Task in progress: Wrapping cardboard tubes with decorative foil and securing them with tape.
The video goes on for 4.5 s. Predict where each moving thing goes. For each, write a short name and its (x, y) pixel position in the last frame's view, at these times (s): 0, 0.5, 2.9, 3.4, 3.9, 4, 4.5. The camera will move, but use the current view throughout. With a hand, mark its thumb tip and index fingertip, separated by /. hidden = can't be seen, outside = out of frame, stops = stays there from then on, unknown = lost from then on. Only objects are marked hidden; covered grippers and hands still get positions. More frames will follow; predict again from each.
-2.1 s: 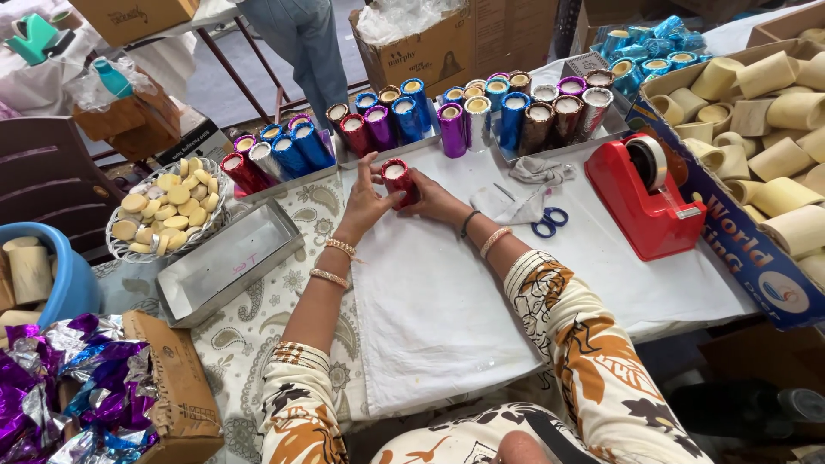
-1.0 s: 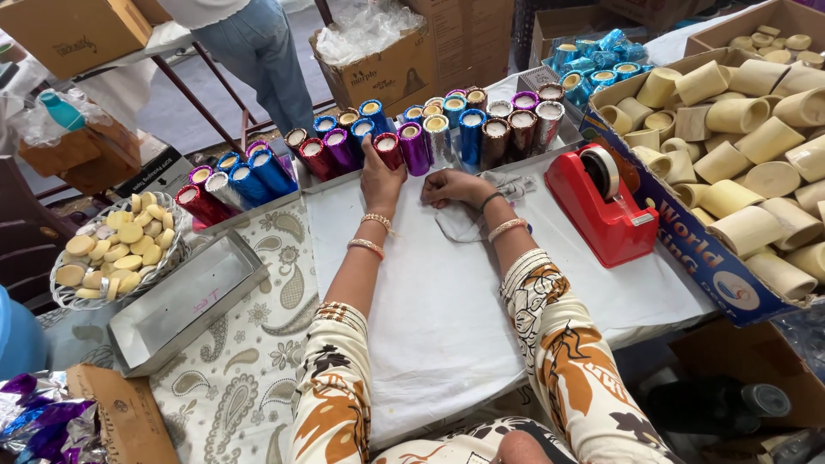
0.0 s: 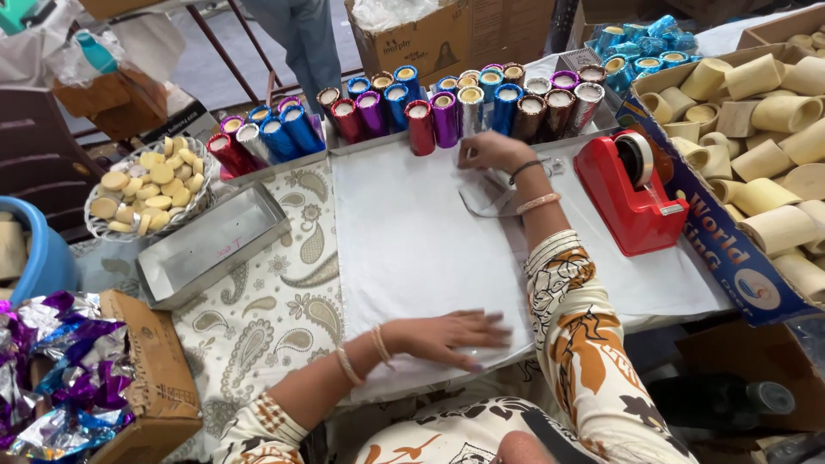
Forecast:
grey-white wiping cloth: (492, 192) (492, 192) (503, 194) (534, 183) (522, 166) (524, 157) (491, 169)
bare cardboard tube: hidden hidden hidden hidden (285, 111) (350, 117) (409, 151)
left hand: (477, 367)/(502, 341) (338, 247)/(333, 234) unknown
right hand: (462, 168)/(463, 162) (507, 186)/(506, 170) (490, 188)/(501, 171) (559, 157)/(591, 141) (553, 141)/(557, 132) (543, 127)/(546, 117) (496, 161)/(486, 152)

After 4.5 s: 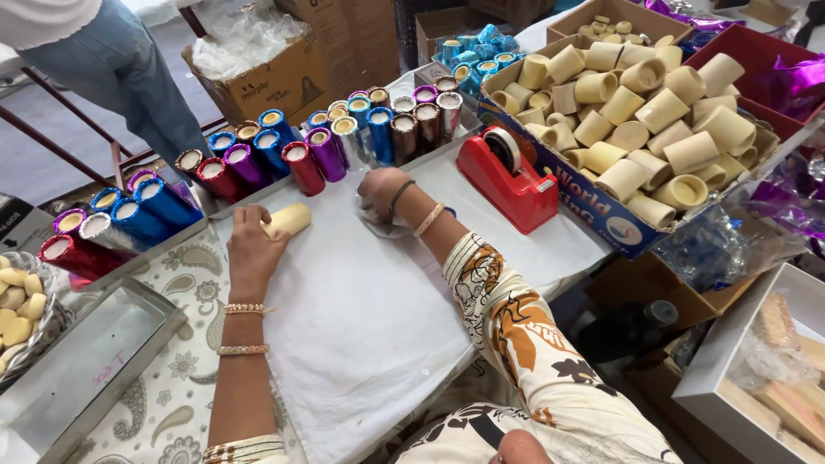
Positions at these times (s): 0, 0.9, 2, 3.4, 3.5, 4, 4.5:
grey-white wiping cloth: (378, 217) (272, 193) (285, 197) (296, 217) (299, 225) (316, 235) (281, 219)
bare cardboard tube: (286, 223) (284, 236) (292, 237) (290, 237) (293, 241) (267, 234) (267, 229)
left hand: (284, 231)/(268, 219) (270, 210)/(264, 208) (293, 223)/(279, 212) (307, 250)/(290, 225) (309, 255)/(294, 230) (270, 243)/(255, 216) (282, 238)/(258, 213)
right hand: (380, 204)/(368, 198) (280, 197)/(271, 182) (293, 194)/(289, 187) (296, 220)/(277, 208) (301, 233)/(277, 219) (301, 220)/(299, 231) (287, 226)/(279, 210)

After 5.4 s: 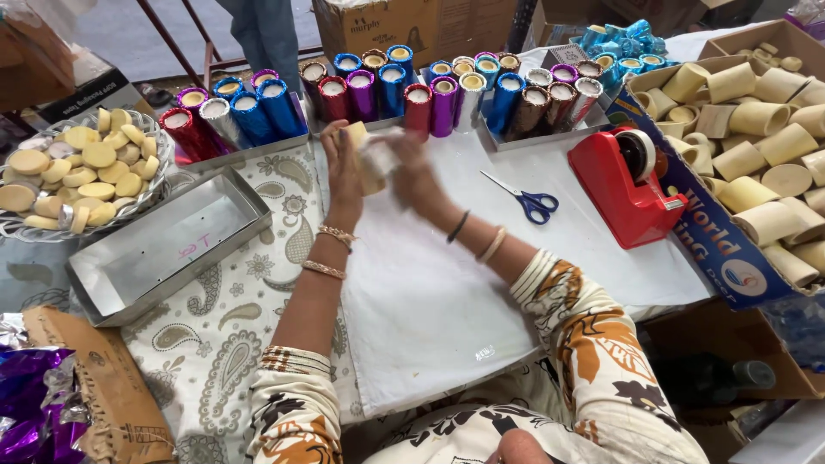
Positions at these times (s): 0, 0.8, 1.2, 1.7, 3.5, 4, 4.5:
grey-white wiping cloth: (380, 160) (391, 153) (396, 150) (494, 181) (538, 208) stops
bare cardboard tube: (361, 159) (382, 162) (373, 167) (379, 159) (343, 197) stops
left hand: (350, 138)/(348, 128) (407, 160)/(368, 138) (366, 137)/(361, 125) (399, 154)/(370, 129) (362, 219)/(350, 190) (326, 281)/(313, 247) (268, 333)/(248, 304)
right hand: (387, 177)/(378, 140) (384, 176)/(370, 183) (394, 159)/(387, 164) (484, 175)/(476, 161) unknown

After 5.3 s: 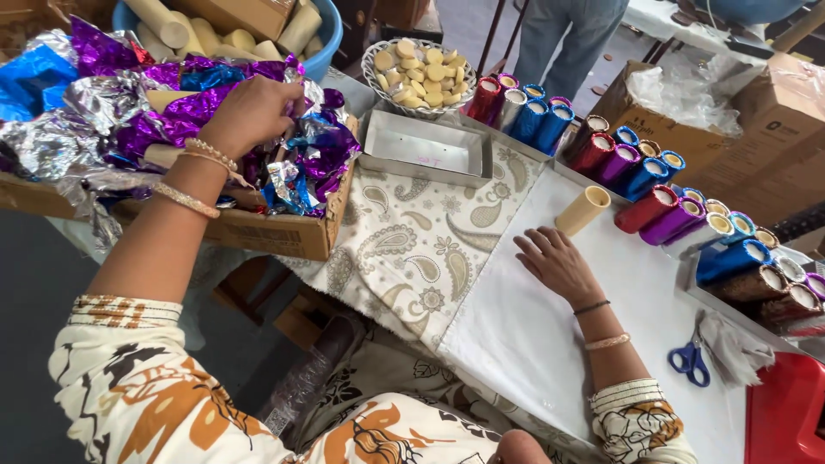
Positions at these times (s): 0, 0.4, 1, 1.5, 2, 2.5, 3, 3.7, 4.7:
purple and silver foil sheet: hidden hidden (271, 99) (260, 93) (374, 37) (466, 185) (471, 211) (514, 239) (516, 266)
crumpled purple foil sheet: hidden hidden hidden (242, 130) (345, 69) (390, 223) (392, 228) (390, 129) (242, 106)
crumpled blue foil sheet: hidden hidden hidden hidden hidden (386, 194) (335, 143) (335, 143) hidden
left hand: (288, 119)/(296, 109) (250, 83)/(257, 71) (277, 94)/(259, 85) (244, 67)/(229, 70) (442, 92)/(434, 78) (498, 236)/(499, 228) (396, 230)/(402, 198) (382, 121)/(384, 105) (245, 132)/(213, 98)
right hand: (518, 256)/(517, 236) (523, 253)/(525, 239) (524, 254)/(524, 245) (522, 256)/(525, 244) (530, 189)/(510, 170) (507, 192)/(500, 169) (511, 196)/(506, 189) (548, 225)/(551, 228) (541, 255)/(547, 254)

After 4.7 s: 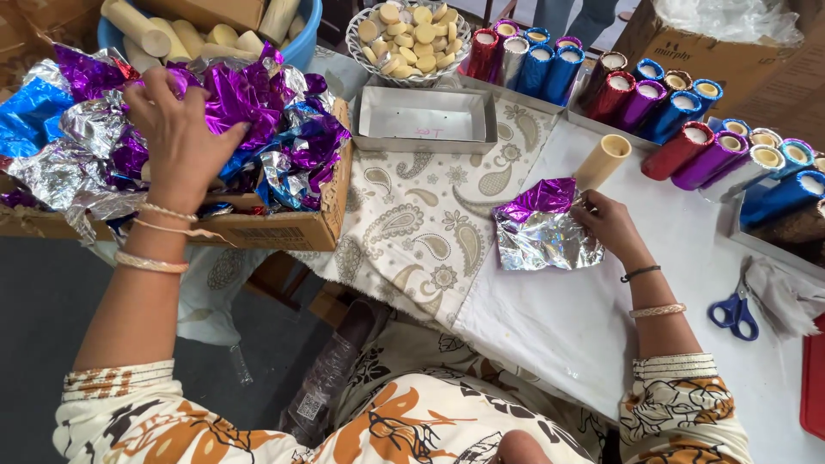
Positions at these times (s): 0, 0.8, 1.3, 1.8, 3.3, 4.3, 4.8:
purple and silver foil sheet: (547, 226) (545, 228) (547, 227) (544, 224) (545, 204) (554, 195) (597, 187)
crumpled purple foil sheet: (239, 103) (240, 99) (240, 107) (229, 103) (230, 89) (230, 89) hidden
left hand: (246, 130)/(209, 101) (249, 141)/(228, 125) (248, 151)/(230, 149) (238, 147)/(229, 144) (220, 153)/(221, 124) (415, 131)/(403, 121) (591, 196)/(622, 162)
right hand: (573, 210)/(579, 208) (571, 211)/(579, 210) (574, 211)/(581, 212) (573, 211)/(581, 212) (574, 210)/(579, 212) (589, 200)/(592, 207) (622, 178)/(629, 187)

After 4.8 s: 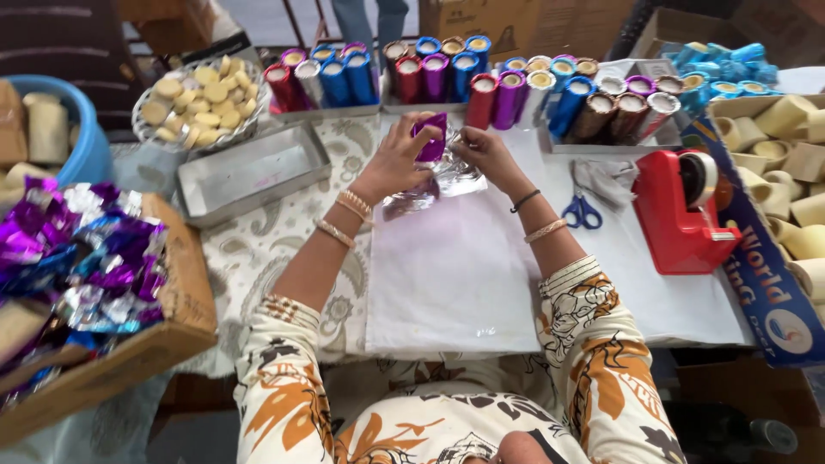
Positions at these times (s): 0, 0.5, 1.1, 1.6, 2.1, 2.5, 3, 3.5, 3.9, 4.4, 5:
purple and silver foil sheet: (436, 165) (437, 153) (441, 148) (450, 164) (462, 160) (464, 173) (473, 177) (467, 181) (465, 173) stops
left hand: (433, 176)/(438, 138) (424, 147)/(411, 135) (417, 130)/(401, 135) (395, 145)/(390, 137) (404, 160)/(402, 145) (412, 152)/(414, 142) (432, 195)/(433, 188) (409, 173)/(406, 166) (420, 185)/(416, 166) (407, 174)/(407, 156) (405, 170)/(407, 150)
right hand: (452, 148)/(462, 152) (465, 151)/(462, 139) (467, 136)/(468, 129) (494, 140)/(493, 131) (510, 120)/(513, 119) (501, 131)/(508, 125) (504, 136)/(507, 130) (503, 141)/(506, 131) (454, 168)/(464, 161) (444, 206)/(446, 184) (440, 210)/(444, 178)

